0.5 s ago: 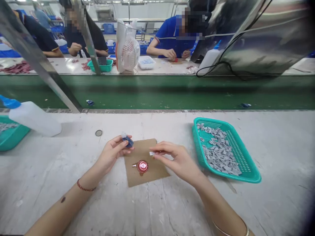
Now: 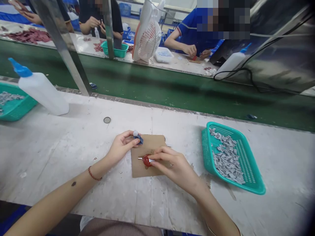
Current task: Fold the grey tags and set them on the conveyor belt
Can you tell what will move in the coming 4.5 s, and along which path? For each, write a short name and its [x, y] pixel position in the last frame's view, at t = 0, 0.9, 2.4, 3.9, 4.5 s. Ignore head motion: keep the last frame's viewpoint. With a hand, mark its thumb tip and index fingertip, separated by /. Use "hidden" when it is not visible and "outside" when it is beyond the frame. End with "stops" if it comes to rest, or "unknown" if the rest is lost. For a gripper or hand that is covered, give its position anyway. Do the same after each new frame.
blue and grey plastic piece: [138, 138] [137, 138] [138, 144] [146, 157] [154, 161]
small grey tag: [151, 161] [150, 159] [144, 144] [150, 156] [154, 159]
left hand: [141, 139]/[140, 136] [141, 141]/[139, 138] [144, 147]/[144, 145] [149, 156]/[154, 154] [152, 157]/[155, 155]
right hand: [152, 160]/[146, 160] [152, 160]/[148, 160] [146, 145]/[144, 144] [144, 161]/[141, 148] [148, 174]/[148, 150]

